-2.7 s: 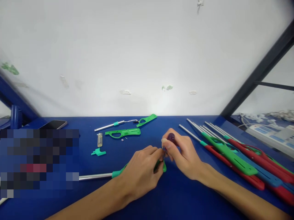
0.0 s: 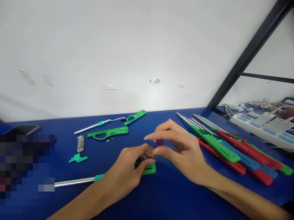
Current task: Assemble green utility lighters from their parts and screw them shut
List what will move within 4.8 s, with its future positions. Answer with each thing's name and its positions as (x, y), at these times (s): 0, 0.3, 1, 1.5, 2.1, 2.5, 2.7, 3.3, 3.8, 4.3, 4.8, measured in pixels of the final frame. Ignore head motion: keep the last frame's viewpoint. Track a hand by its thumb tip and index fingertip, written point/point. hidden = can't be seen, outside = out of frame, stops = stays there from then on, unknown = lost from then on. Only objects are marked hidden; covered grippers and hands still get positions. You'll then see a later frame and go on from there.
purple-handled screwdriver: (158, 145) (158, 145) (159, 148) (159, 151) (160, 156) (163, 151) (160, 153) (160, 155) (161, 152) (168, 152) (170, 153)
left hand: (151, 157)/(153, 164) (155, 160)/(155, 164) (156, 159)/(159, 166) (155, 159)/(159, 168) (154, 160)/(159, 170) (155, 161)/(158, 170) (155, 161)/(160, 166) (156, 161)/(158, 168) (155, 161)/(159, 166) (158, 160)/(160, 166) (159, 163)/(159, 168)
right hand: (154, 148)/(147, 139) (155, 147)/(148, 136) (158, 146)/(149, 137) (162, 139)/(148, 129) (165, 141)/(154, 142) (158, 151)/(152, 146) (163, 138)/(146, 137) (159, 149)/(149, 142) (171, 136)/(150, 127) (161, 154)/(161, 141) (156, 161)/(165, 148)

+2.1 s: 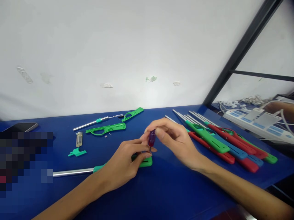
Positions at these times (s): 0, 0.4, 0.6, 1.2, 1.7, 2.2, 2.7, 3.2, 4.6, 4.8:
purple-handled screwdriver: (151, 142) (153, 139) (151, 141) (151, 143) (152, 139) (158, 139) (160, 140) (159, 143) (158, 141) (162, 137)
left hand: (149, 152)/(153, 161) (150, 152)/(153, 161) (150, 153)/(154, 158) (150, 153)/(153, 159) (150, 153)/(153, 158) (152, 152)/(154, 158) (153, 154)/(154, 159) (153, 154)/(152, 159) (151, 152)/(146, 163) (149, 149)/(150, 155)
right hand: (156, 130)/(146, 132) (150, 139)/(145, 136) (155, 128)/(140, 129) (151, 138)/(142, 133) (161, 125)/(143, 118) (153, 142)/(153, 131) (148, 148)/(156, 137) (149, 146)/(151, 146) (144, 150)/(149, 145) (148, 139)/(155, 135)

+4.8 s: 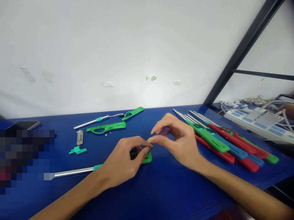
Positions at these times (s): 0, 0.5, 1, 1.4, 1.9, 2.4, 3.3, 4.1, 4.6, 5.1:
green utility lighter: (100, 167) (99, 168) (103, 167) (103, 167) (110, 172) (130, 124) (145, 116) (172, 119) (174, 123) (172, 124)
purple-handled screwdriver: (161, 134) (149, 129) (145, 129) stops
left hand: (148, 147)/(149, 153) (142, 148)/(144, 161) (147, 180)/(145, 191) outside (165, 208)/(165, 217) (171, 214)/(168, 212) (164, 203)/(154, 198) (163, 191)/(149, 195) (105, 130)/(109, 130) (106, 131)/(108, 119)
right hand: (147, 137)/(154, 133) (146, 131)/(148, 131) (134, 160)/(123, 162) (130, 181)/(115, 163) (133, 182)/(123, 171) (144, 134)/(137, 130) (152, 120)/(150, 118) (176, 122)/(172, 121) (171, 119)/(169, 119) (138, 118)/(137, 112)

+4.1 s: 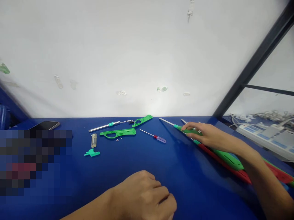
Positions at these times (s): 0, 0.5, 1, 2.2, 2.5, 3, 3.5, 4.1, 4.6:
green utility lighter: (183, 130) (184, 133) (179, 134) stops
green lighter shell half with inner ribs: (119, 133) (119, 133) (119, 133) (142, 167) (143, 173) (141, 175) (144, 176) stops
green lighter shell cover half: (142, 120) (142, 120) (141, 121) (143, 156) (142, 157) (139, 143) (143, 145) stops
left hand: (177, 203)/(162, 207) (119, 135)/(122, 135) (118, 136)/(121, 125) (119, 139)/(121, 137) (117, 137)/(119, 140) (119, 140)/(122, 141) (116, 138)/(120, 136) (105, 128)/(103, 119) (103, 123)/(101, 120)
right hand: (187, 133)/(182, 131) (181, 130)/(179, 128) (148, 125)/(146, 119) (152, 159)/(144, 153) (150, 162)/(143, 156) (149, 177)/(146, 172) (158, 140)/(151, 137) (160, 142)/(154, 141) (160, 141)/(153, 141)

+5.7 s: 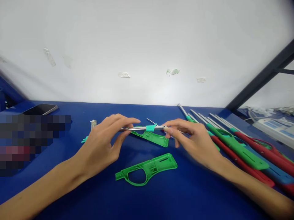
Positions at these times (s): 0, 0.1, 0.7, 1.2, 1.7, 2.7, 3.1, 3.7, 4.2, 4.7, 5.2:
green lighter shell half with inner ribs: (147, 169) (147, 169) (147, 169) (146, 175) (145, 174) (145, 174) (145, 175) (142, 175) (142, 175) (142, 179) (142, 179)
metal nozzle tube with wired igniter: (150, 128) (146, 138) (138, 148) (114, 178) (110, 180) (105, 185) (104, 187) (99, 185) (99, 186) (103, 188) (103, 188)
left hand: (128, 129)/(139, 122) (126, 134)/(145, 120) (144, 152)/(153, 145) (120, 181)/(127, 167) (114, 180)/(123, 174) (91, 194)/(117, 182) (84, 207)/(116, 182) (89, 190)/(110, 182) (92, 194)/(113, 175) (121, 179)/(130, 181) (117, 179)/(129, 179)
right hand: (165, 129)/(160, 131) (163, 134)/(158, 136) (157, 151)/(148, 148) (156, 172)/(139, 170) (149, 175)/(129, 177) (141, 186)/(127, 181) (141, 187)/(126, 179) (152, 174)/(146, 173) (148, 176)/(148, 178) (148, 178)/(147, 179) (148, 180)/(148, 181)

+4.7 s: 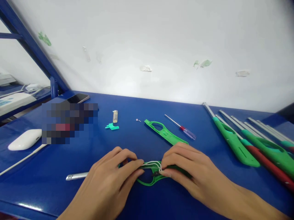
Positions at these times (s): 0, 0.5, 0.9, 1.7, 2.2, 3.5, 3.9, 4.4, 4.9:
left hand: (137, 164)/(144, 168) (133, 163)/(144, 167) (138, 164)/(144, 167) (133, 168)/(142, 166) (130, 169)/(143, 166) (130, 165)/(141, 166) (133, 163)/(142, 165) stops
right hand: (163, 170)/(161, 171) (163, 172)/(162, 173) (163, 171)/(162, 170) (162, 175)/(159, 172) (161, 175)/(157, 174) (162, 173)/(154, 169) (163, 174)/(154, 168) (163, 174)/(153, 168) (163, 176)/(157, 175)

